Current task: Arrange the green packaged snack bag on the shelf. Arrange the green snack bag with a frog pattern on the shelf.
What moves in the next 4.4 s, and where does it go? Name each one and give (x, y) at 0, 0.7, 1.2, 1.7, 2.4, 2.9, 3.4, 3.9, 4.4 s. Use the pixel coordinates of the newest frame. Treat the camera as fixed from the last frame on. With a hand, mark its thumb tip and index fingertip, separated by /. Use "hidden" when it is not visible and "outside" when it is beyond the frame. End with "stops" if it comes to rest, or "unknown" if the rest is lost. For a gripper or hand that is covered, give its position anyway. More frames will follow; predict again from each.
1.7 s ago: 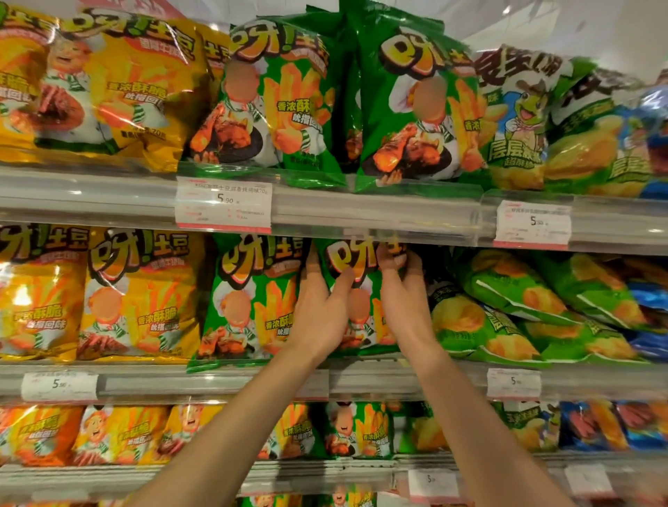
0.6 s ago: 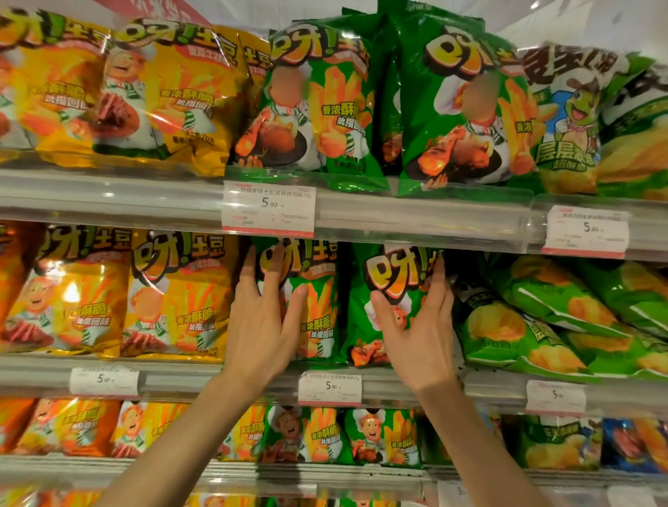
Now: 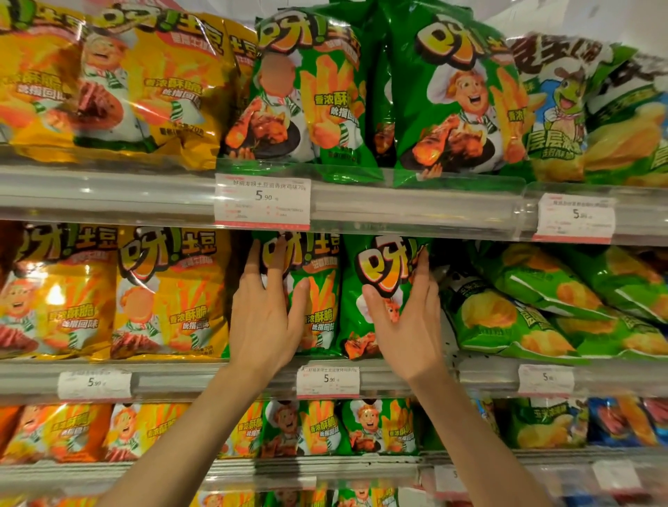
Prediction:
green frog snack bag: (541, 280) (541, 280) (541, 280) (541, 280) (541, 274) (526, 288) (513, 304) (507, 319) (501, 319)
left hand: (304, 278)/(280, 237) (308, 345)/(310, 323) (416, 378)/(418, 366) (531, 343)/(526, 329) (556, 268)/(516, 233) (529, 289)/(510, 266) (546, 260)/(468, 244) (536, 283)/(460, 237) (534, 286)/(459, 235)
right hand: (368, 287)/(426, 248) (413, 375)/(419, 345) (520, 406)/(509, 394) (641, 372)/(630, 361) (597, 312)/(599, 269) (610, 291)/(583, 271) (575, 284)/(561, 267) (606, 287)/(588, 271) (559, 287)/(558, 272)

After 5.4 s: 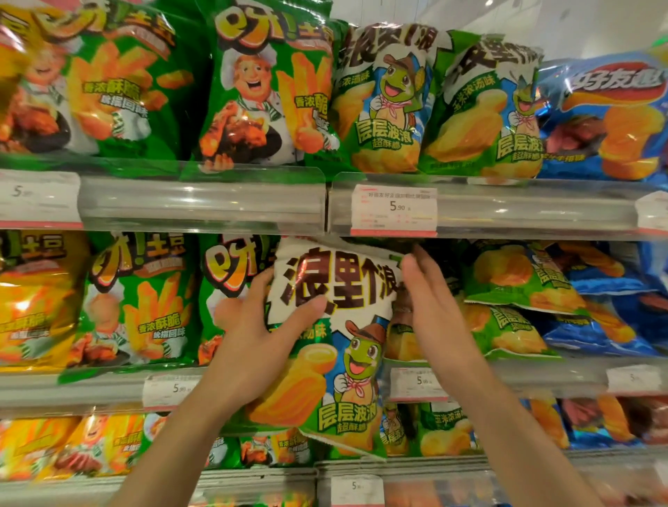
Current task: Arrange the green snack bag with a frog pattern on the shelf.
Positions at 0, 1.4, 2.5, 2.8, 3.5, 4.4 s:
green frog snack bag: (324, 345) (272, 333) (363, 292) (362, 295) (377, 294) (406, 292)
green frog snack bag: (405, 332) (366, 275) hidden hidden hidden hidden
left hand: (318, 301)/(294, 266) (259, 289)/(219, 257) (280, 304)/(259, 276) (278, 323)/(258, 276) (296, 327)/(285, 292) (481, 337)/(475, 319)
right hand: (407, 255)/(415, 237) (353, 269)/(404, 265) (384, 241)/(395, 250) (342, 279)/(405, 241) (376, 292)/(409, 261) (595, 343)/(581, 332)

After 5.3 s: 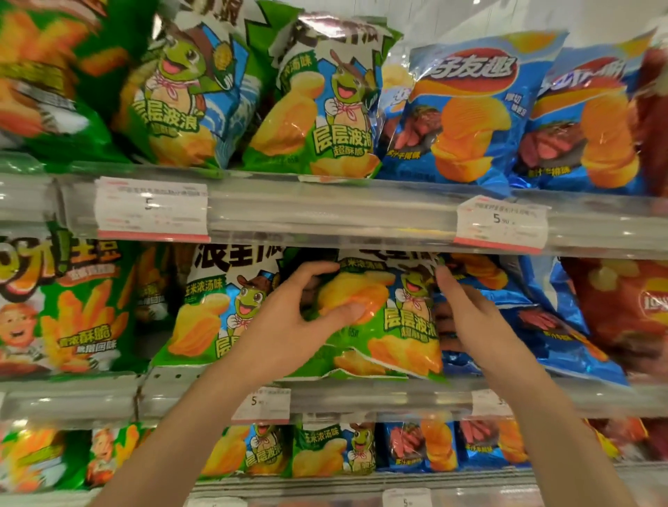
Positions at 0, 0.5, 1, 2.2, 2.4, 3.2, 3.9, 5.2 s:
green frog snack bag: (224, 303) (224, 303) hidden hidden hidden (214, 293) (233, 306) (232, 307)
green frog snack bag: (381, 314) (357, 360) (230, 352) (202, 336) (203, 336) (315, 321) (322, 302) (328, 307)
green frog snack bag: (334, 361) (336, 345) (338, 330) (330, 281) (323, 275) hidden hidden hidden
left hand: (365, 307)/(344, 265) (347, 293)/(321, 269) (203, 297)/(180, 260) (157, 281)/(137, 258) (162, 282)/(141, 257) (244, 288)/(228, 258) (243, 311)/(210, 264) (269, 393)/(273, 377)
right hand: (437, 267)/(427, 284) (395, 335)/(404, 309) (323, 292)/(353, 280) (318, 280)/(371, 254) (309, 271)/(360, 251) (339, 272)/(355, 261) (301, 297)/(353, 260) (404, 397)/(395, 390)

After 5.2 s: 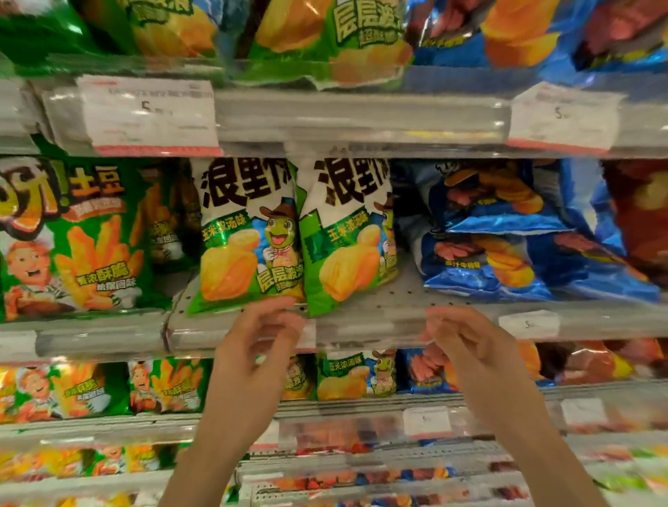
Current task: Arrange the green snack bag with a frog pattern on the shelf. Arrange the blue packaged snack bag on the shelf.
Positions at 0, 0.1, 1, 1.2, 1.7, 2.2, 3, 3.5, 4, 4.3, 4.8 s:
blue potato chip bag: (493, 197) (493, 197) (510, 202) (499, 203) (487, 231) (485, 254) (402, 262) (398, 256) (403, 258) (416, 257) (480, 232)
blue potato chip bag: (482, 263) (482, 263) (482, 263) (482, 263) (482, 263) (477, 261) (468, 256) (454, 226) (459, 214) (470, 216) hidden
left hand: (296, 321)/(299, 306) (331, 314)/(336, 299) (490, 200)/(453, 181) (487, 189)/(449, 177) (474, 233)/(451, 186) (486, 222)/(426, 173) (393, 232)/(317, 176) (385, 227)/(315, 170) (390, 226)/(317, 167) (406, 229)/(329, 169) (474, 206)/(425, 160)
right hand: (434, 322)/(424, 316) (473, 314)/(460, 309) (555, 216)/(551, 206) (529, 218)/(523, 200) (516, 192)/(514, 202) (529, 227)/(513, 194) (450, 233)/(466, 220) (441, 217)/(479, 195) (448, 203)/(477, 206) (477, 186)/(481, 193) (502, 205)/(502, 196)

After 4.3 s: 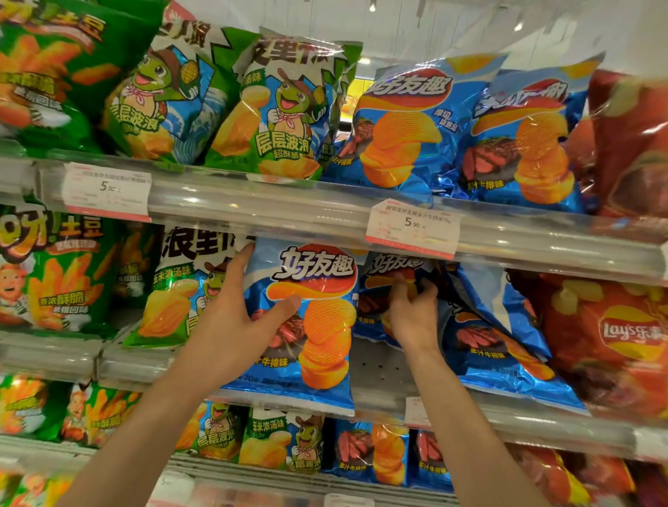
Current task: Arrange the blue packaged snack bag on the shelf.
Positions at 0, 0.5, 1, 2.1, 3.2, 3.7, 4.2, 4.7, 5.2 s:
blue potato chip bag: (303, 322) (388, 308) (392, 308) (509, 321) stops
blue potato chip bag: (501, 305) (501, 305) (501, 305) (501, 305) (505, 331) (472, 338) (396, 326) (386, 331) (398, 330)
blue potato chip bag: (501, 358) (501, 358) (501, 358) (501, 358) (501, 358) (501, 358) (499, 344) (518, 340) (487, 312)
left hand: (297, 296)/(250, 240) (380, 286)/(347, 242) (379, 304)/(356, 264) (445, 358)/(445, 346) (484, 306)/(473, 297) (479, 313)/(445, 290) (397, 302)/(371, 284) (388, 303)/(364, 282) (401, 303)/(375, 286)
right hand: (397, 270)/(417, 277) (409, 289)/(416, 282) (407, 295)/(418, 288) (585, 372)/(575, 358) (546, 295)/(526, 291) (542, 296)/(526, 303) (463, 340)/(493, 314) (512, 333)/(524, 310) (457, 318)/(511, 295)

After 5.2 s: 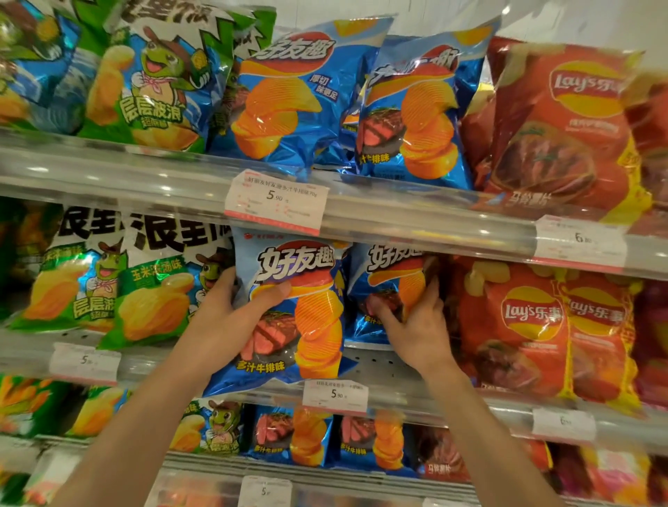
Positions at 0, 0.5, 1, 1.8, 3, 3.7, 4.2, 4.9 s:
blue potato chip bag: (290, 312) (293, 312) (385, 312) (390, 310) (406, 308) stops
left hand: (286, 283)/(271, 267) (293, 293)/(276, 269) (378, 305)/(324, 251) (354, 342)/(353, 309) (379, 315)/(357, 283) (387, 274)/(359, 255) (387, 260)/(362, 259) (375, 259)/(358, 239)
right hand: (368, 300)/(430, 277) (378, 283)/(412, 273) (408, 298)/(420, 284) (423, 326)/(441, 301) (443, 318)/(440, 304) (423, 266)/(418, 274) (422, 270)/(418, 272) (427, 269)/(430, 274)

